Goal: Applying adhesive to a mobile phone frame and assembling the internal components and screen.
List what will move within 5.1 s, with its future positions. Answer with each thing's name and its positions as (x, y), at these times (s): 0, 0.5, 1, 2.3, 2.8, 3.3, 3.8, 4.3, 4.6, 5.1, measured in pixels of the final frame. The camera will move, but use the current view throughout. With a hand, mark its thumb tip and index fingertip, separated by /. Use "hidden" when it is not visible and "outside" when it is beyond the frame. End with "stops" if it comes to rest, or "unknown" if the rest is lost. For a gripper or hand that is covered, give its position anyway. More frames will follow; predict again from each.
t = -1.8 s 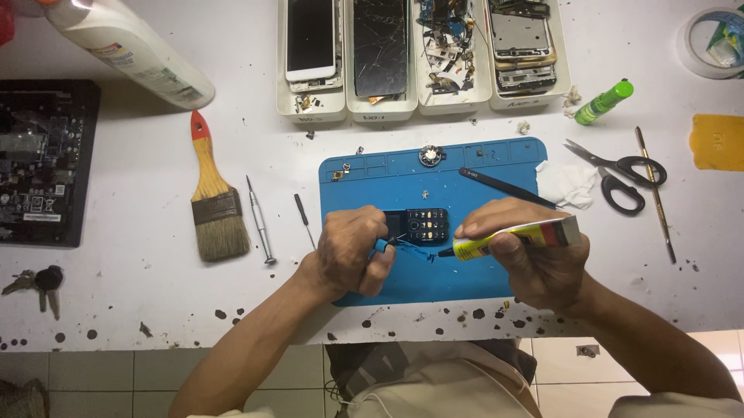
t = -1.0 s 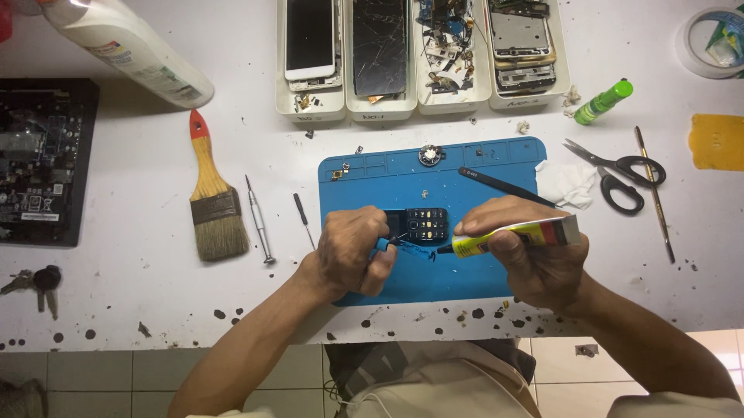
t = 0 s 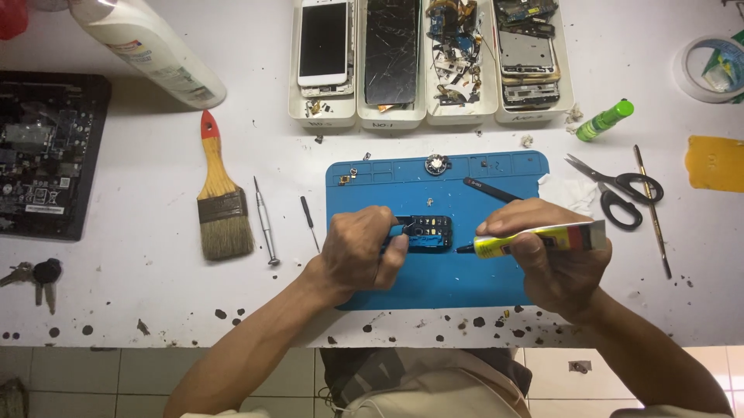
yellow T-7000 glue tube: (532, 240) (507, 235) (490, 250) (484, 247) (503, 226) (498, 228) (489, 230) stops
blue plastic phone frame: (409, 240) (422, 223) (423, 220) (421, 219) (420, 220) stops
left hand: (401, 236)/(388, 241) (405, 222)/(394, 233) (405, 224)/(394, 236) (408, 225)/(396, 233) (405, 222)/(395, 232) (401, 217)/(391, 223) (399, 215)/(389, 219) (401, 217)/(390, 220) (399, 215)/(388, 222) (396, 213)/(385, 220)
right hand: (520, 240)/(495, 231) (482, 238)/(474, 221) (469, 247)/(456, 233) (466, 245)/(453, 228) (492, 221)/(479, 207) (491, 236)/(483, 214) (473, 239)/(469, 220) (476, 237)/(473, 218) (472, 238)/(472, 220) (473, 240)/(470, 225)

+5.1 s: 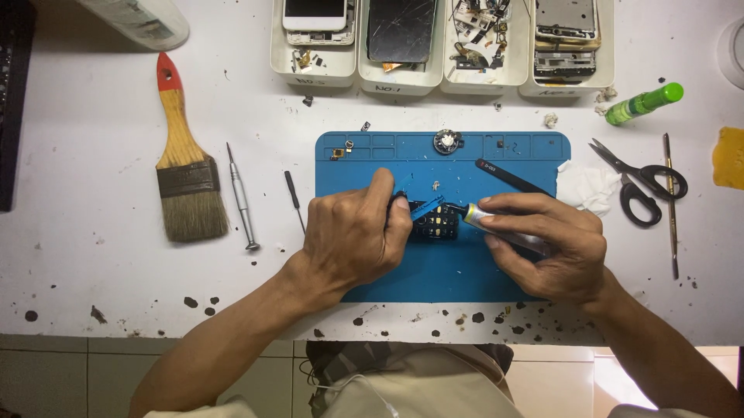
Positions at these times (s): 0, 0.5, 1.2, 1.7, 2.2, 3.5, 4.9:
yellow T-7000 glue tube: (505, 229) (532, 208) (548, 246) (531, 247) (530, 246) (561, 240) (540, 197)
blue plastic phone frame: (420, 208) (430, 221) (430, 236) (433, 234) (433, 235) (417, 249) (419, 249)
left hand: (399, 200)/(386, 206) (410, 214)/(396, 220) (415, 234)/(396, 243) (416, 233)/(399, 240) (418, 234)/(401, 241) (421, 233)/(412, 246) (424, 229)/(421, 246)
right hand: (485, 236)/(485, 219) (519, 218)/(503, 197) (531, 248)/(519, 231) (514, 249)/(512, 231) (513, 251)/(508, 232) (536, 246)/(527, 225) (526, 203)/(509, 190)

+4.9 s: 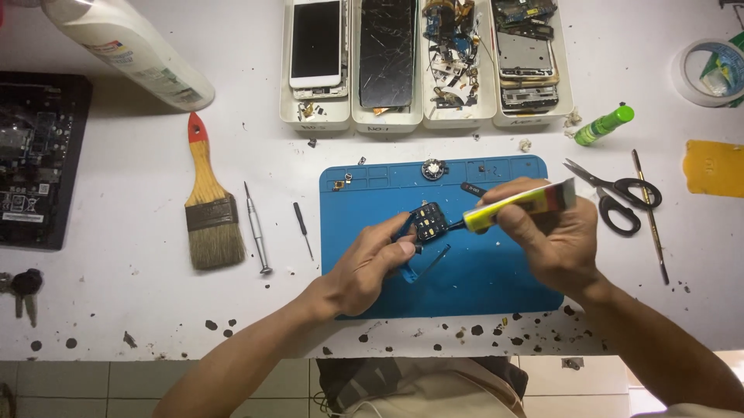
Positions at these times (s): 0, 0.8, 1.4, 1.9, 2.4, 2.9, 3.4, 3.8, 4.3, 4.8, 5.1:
left hand: (415, 239)/(416, 255) (408, 225)/(424, 246) (409, 229)/(440, 232) (412, 225)/(442, 236) (415, 225)/(417, 255) (415, 225)/(434, 246) (414, 226)/(438, 243) (413, 226)/(424, 249) (413, 225)/(418, 254) (415, 230)/(420, 253) (417, 237)/(432, 251)
right hand: (504, 212)/(489, 203) (502, 221)/(490, 204) (496, 216)/(483, 198) (493, 217)/(481, 201) stops

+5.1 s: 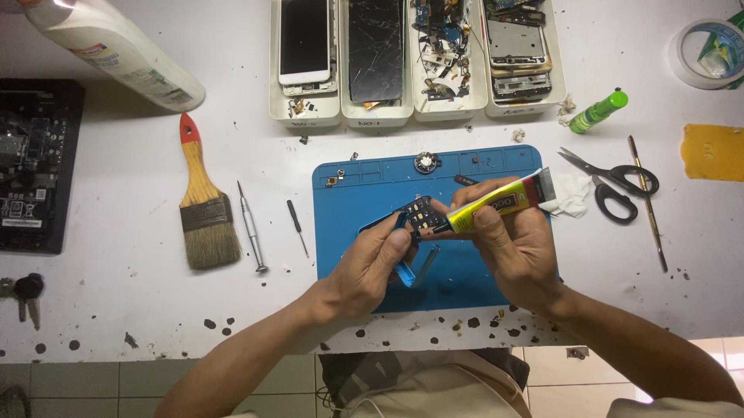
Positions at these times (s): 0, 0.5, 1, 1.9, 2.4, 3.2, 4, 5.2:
yellow T-7000 glue tube: (498, 202) (482, 220) (471, 221) (463, 223) (460, 223) (502, 104) (441, 67) (443, 99)
blue plastic phone frame: (409, 255) (425, 267) (420, 265) (408, 255) (403, 247) (384, 219) (369, 208) (408, 230)
left hand: (407, 234)/(423, 248) (418, 248)/(415, 253) (413, 241)/(412, 249) (405, 232)/(410, 251) (398, 218)/(407, 246) (375, 233)/(364, 227) (365, 221)/(352, 217) (406, 241)/(400, 197)
right hand: (479, 215)/(467, 200) (464, 228)/(451, 214) (476, 245)/(467, 180) (481, 237)/(486, 205) (475, 229)/(474, 219) (521, 105)/(522, 92) (455, 76)/(447, 64) (432, 272)/(391, 199)

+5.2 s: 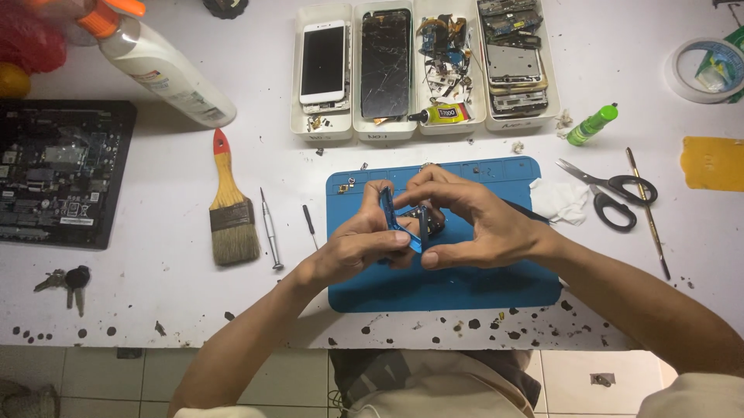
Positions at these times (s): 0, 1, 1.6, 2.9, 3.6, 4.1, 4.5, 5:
blue plastic phone frame: (407, 226) (426, 227) (416, 229) stops
left hand: (405, 237)/(401, 198) (395, 246)/(403, 211) (395, 244)/(401, 209) (411, 248)/(411, 208) (409, 248)/(406, 207) (410, 247)/(399, 203) (402, 252)/(398, 203) (401, 251)/(397, 212)
right hand: (425, 261)/(391, 198) (455, 243)/(447, 199) (446, 244)/(439, 206) (442, 247)/(435, 208) (441, 249)/(435, 207) (446, 249)/(437, 204) stops

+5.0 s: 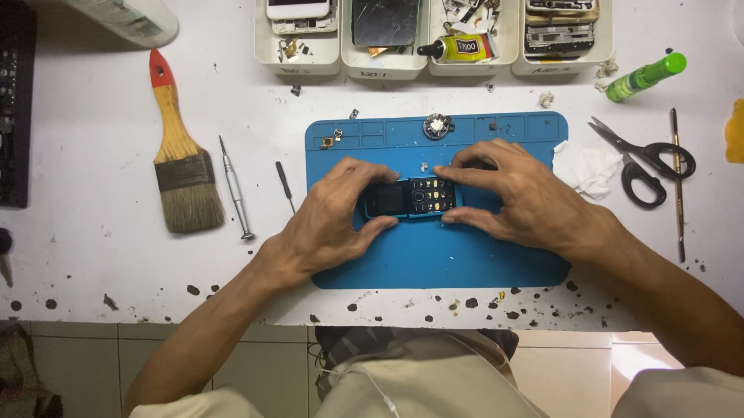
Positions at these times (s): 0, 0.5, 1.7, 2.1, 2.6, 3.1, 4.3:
blue plastic phone frame: (412, 202) (413, 203) (425, 208) (425, 217) (424, 215) (410, 213) (423, 215)
black keypad phone body: (410, 197) (411, 199) (425, 213) (425, 223) (423, 221) (415, 227) (422, 203)
left hand: (396, 224)/(393, 178) (398, 223)/(393, 178) (417, 220)/(427, 185) (419, 223)/(434, 193) (413, 221)/(420, 205) (415, 216)/(416, 202) (398, 214)/(406, 159)
right hand: (452, 223)/(436, 170) (441, 222)/(432, 172) (444, 215)/(431, 189) (451, 221)/(426, 205) (443, 216)/(415, 196) (426, 236)/(419, 205) (444, 219)/(430, 191)

